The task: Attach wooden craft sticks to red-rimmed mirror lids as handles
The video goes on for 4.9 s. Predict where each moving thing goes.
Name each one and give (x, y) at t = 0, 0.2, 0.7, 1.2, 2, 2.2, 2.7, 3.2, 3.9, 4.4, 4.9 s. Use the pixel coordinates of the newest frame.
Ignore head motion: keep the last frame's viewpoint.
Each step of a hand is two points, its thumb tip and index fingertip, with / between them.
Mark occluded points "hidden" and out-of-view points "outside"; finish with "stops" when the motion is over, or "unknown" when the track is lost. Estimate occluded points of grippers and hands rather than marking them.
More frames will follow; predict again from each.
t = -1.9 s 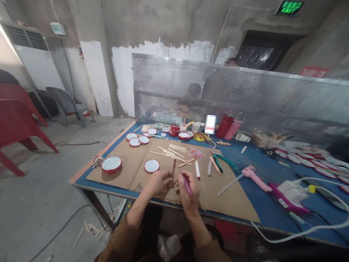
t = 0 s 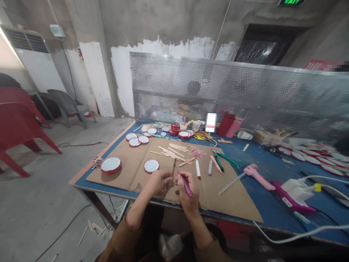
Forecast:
purple marker: (186, 186) (186, 186) (184, 181) (196, 179) (213, 176) stops
peach marker: (216, 164) (216, 164) (216, 164) (216, 164) (213, 155) (212, 153) (198, 165) (201, 179) stops
right hand: (190, 177)/(188, 174) (190, 176)/(189, 174) (189, 177)/(188, 172) (232, 175)/(223, 170) unknown

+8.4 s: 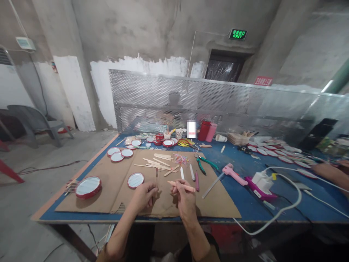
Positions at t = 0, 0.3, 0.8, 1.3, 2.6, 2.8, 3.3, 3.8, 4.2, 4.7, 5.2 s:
peach marker: (183, 186) (183, 186) (182, 186) (172, 191) (178, 184) stops
white marker with red end: (182, 173) (182, 173) (182, 173) (182, 173) (182, 173) (182, 173) (182, 173) (182, 173) (181, 178) (174, 169) (170, 168)
right hand: (187, 180)/(185, 186) (187, 181)/(185, 187) (186, 180)/(185, 183) (178, 181)/(177, 185) (203, 172)/(202, 171) (202, 170)/(203, 168) (196, 167)/(196, 167) (197, 172)/(196, 173) (191, 170)/(193, 171) (202, 157)/(202, 158) (186, 162)/(183, 162)

